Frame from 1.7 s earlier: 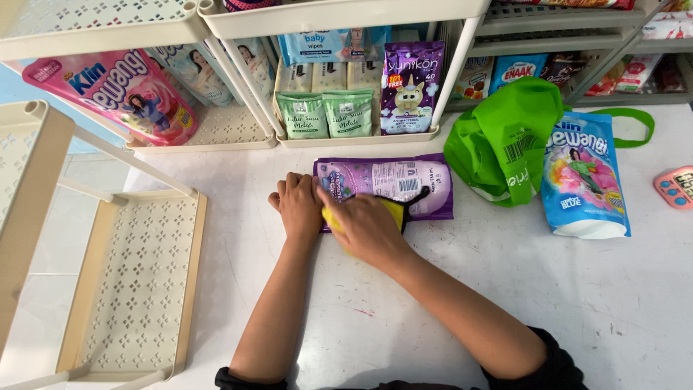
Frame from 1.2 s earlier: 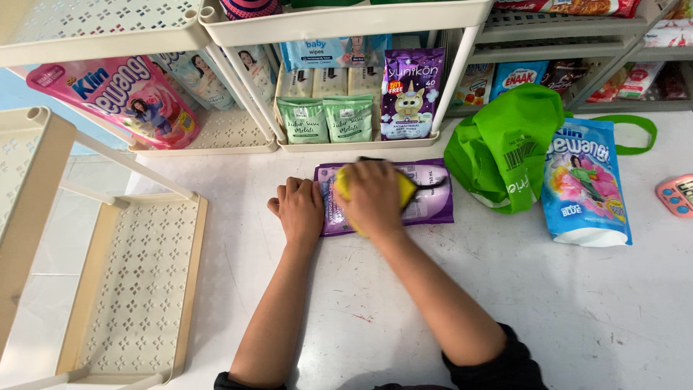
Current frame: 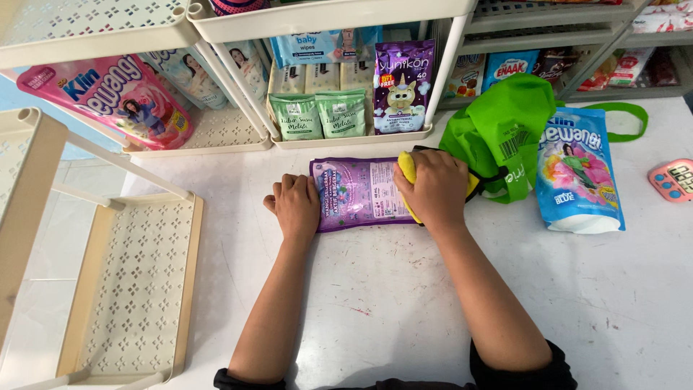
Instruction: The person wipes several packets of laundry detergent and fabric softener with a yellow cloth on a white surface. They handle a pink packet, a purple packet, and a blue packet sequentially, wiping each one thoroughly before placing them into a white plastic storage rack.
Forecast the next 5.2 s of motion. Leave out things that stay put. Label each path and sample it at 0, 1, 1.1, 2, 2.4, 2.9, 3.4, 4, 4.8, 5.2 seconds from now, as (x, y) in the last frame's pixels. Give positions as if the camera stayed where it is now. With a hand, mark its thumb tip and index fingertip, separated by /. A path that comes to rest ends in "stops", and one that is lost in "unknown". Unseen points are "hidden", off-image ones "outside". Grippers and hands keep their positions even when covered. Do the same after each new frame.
yellow cloth with black trim: (435, 182) (407, 182) (433, 184) (363, 214) (351, 179) (359, 207) (397, 186) (353, 187) (387, 181) (374, 183)
right hand: (395, 165)/(410, 160) (360, 195)/(371, 169) (382, 174)/(398, 159) (333, 245)/(326, 201) (320, 192)/(324, 156) (328, 235)/(328, 188) (356, 190)/(366, 161) (315, 204)/(322, 166) (343, 177)/(360, 165) (336, 198)/(342, 171)

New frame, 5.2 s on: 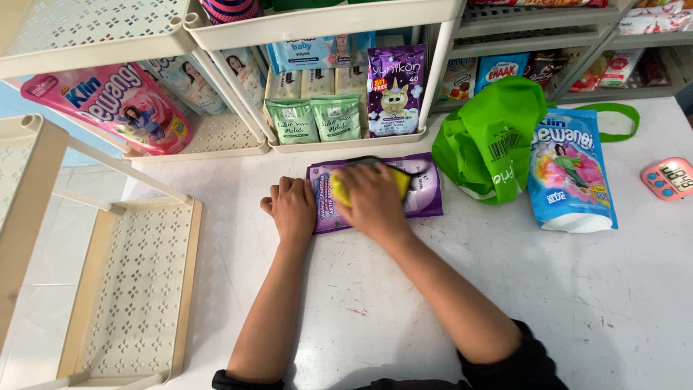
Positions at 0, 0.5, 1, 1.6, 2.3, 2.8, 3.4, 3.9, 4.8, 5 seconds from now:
yellow cloth with black trim: (370, 184) (395, 186) (354, 214) (346, 180) (345, 178) (424, 183) (349, 187) (428, 183) (409, 180) (434, 185)
right hand: (334, 199)/(338, 173) (351, 186)/(365, 168) (323, 239)/(321, 200) (315, 197)/(315, 168) (312, 188)/(315, 164) (384, 168)/(397, 163) (312, 207)/(314, 179) (386, 177)/(396, 161) (367, 182)/(377, 159) (393, 172)/(403, 157)

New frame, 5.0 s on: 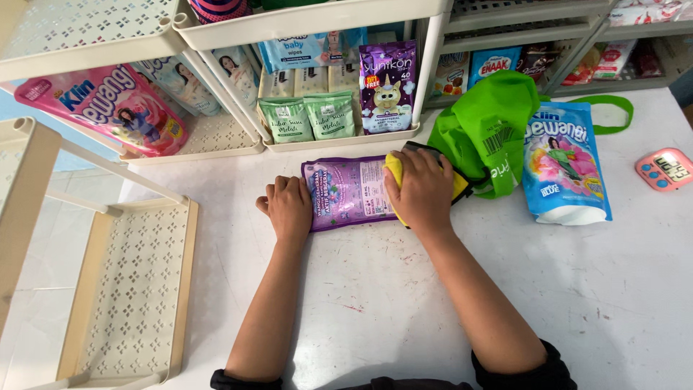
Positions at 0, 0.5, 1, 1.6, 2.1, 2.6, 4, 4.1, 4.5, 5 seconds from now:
purple Molto fabric softener pouch: (371, 191) (369, 190) (369, 191) (351, 175) (353, 192) (355, 192) (371, 154) (371, 156) (366, 151) (363, 152)
yellow cloth with black trim: (427, 182) (348, 187) (416, 177) (407, 171) (396, 175) (380, 179) (421, 196) stops
left hand: (301, 182)/(301, 186) (302, 182)/(300, 188) (299, 179)/(299, 185) (310, 179)/(294, 163) (278, 178)/(287, 167) (305, 180)/(292, 160) (378, 113)/(363, 111) (374, 133)/(354, 115) (336, 114)/(330, 99) (312, 112)/(331, 126)
right hand: (386, 170)/(396, 154) (311, 201)/(318, 173) (385, 162)/(398, 153) (380, 175)/(393, 155) (361, 185)/(379, 160) (341, 173)/(356, 150) (408, 114)/(409, 94) (409, 114)/(409, 102) (410, 108)/(407, 102) (390, 124)/(391, 114)

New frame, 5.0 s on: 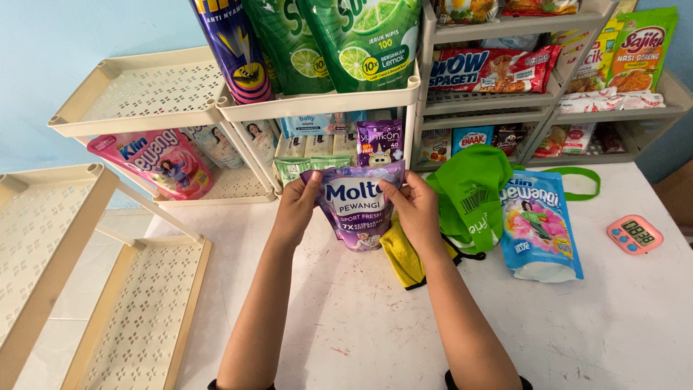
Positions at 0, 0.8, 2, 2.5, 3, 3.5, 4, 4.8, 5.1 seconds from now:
purple Molto fabric softener pouch: (358, 207) (358, 206) (263, 215) (203, 189) (189, 167) (188, 164) (199, 163) stops
left hand: (318, 173)/(333, 184) (323, 187)/(327, 170) (301, 219)/(250, 229) (231, 182)/(182, 197) (223, 177)/(174, 182) (227, 172)/(176, 187) (267, 191)/(212, 189) (431, 232)/(430, 211) (501, 240)/(483, 251)
right hand: (380, 185)/(382, 177) (395, 177)/(398, 166) (321, 232)/(322, 200) (322, 254)/(318, 229) (324, 254)/(321, 230) (321, 253)/(319, 230) (324, 250)/(319, 229) (538, 218)/(541, 211) (594, 231)/(596, 234)

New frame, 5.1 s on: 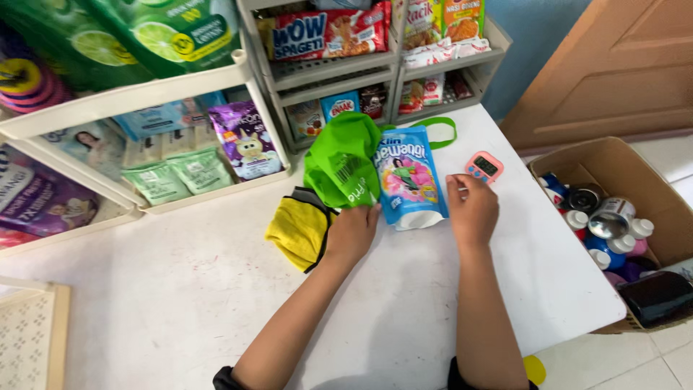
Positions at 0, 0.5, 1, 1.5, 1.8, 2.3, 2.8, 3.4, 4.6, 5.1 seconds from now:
yellow cloth with black trim: (300, 229) (300, 229) (300, 229) (300, 229) (300, 229) (294, 238) (350, 201) (299, 224) (274, 236) (288, 225)
blue Klin Pewangi pouch: (409, 178) (406, 179) (404, 176) (256, 208) (195, 245) (202, 269) (225, 260) (269, 234) stops
left hand: (379, 206)/(369, 218) (396, 203)/(388, 206) (387, 200)/(384, 184) (253, 270)/(241, 245) (211, 289)/(195, 276) (202, 297)/(180, 262) (252, 287)/(236, 234) (277, 256)/(233, 220) (206, 244)/(201, 249) (205, 244)/(203, 250)
right hand: (449, 177)/(453, 179) (437, 183)/(435, 196) (434, 177)/(430, 185) (292, 216)/(297, 214) (220, 237)/(227, 231) (268, 240)/(271, 203) (331, 196)/(334, 178) (273, 231)/(279, 204) (237, 260)/(242, 223) (246, 237)/(261, 210)

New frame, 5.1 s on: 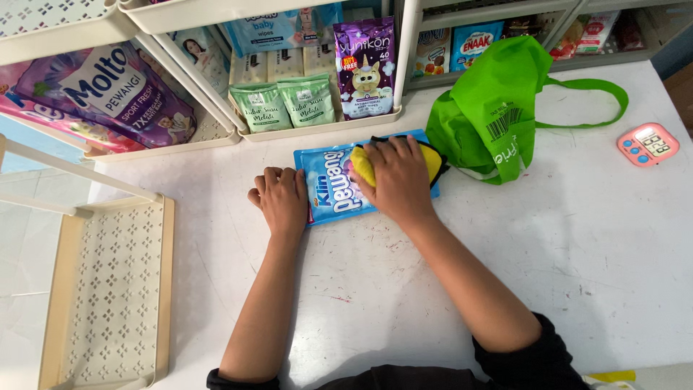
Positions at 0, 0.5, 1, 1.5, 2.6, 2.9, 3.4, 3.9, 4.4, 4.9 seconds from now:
yellow cloth with black trim: (395, 166) (356, 177) (379, 168) (328, 180) (337, 204) (325, 168) (332, 199) (324, 158) (335, 195) (374, 162)
right hand: (352, 171)/(371, 144) (328, 190)/(329, 156) (351, 191)/(359, 161) (313, 207)/(313, 177) (322, 231)/(319, 199) (305, 183)/(309, 153) (317, 223)/(317, 192) (303, 171)/(313, 145) (314, 219)/(317, 185) (341, 164)/(356, 159)

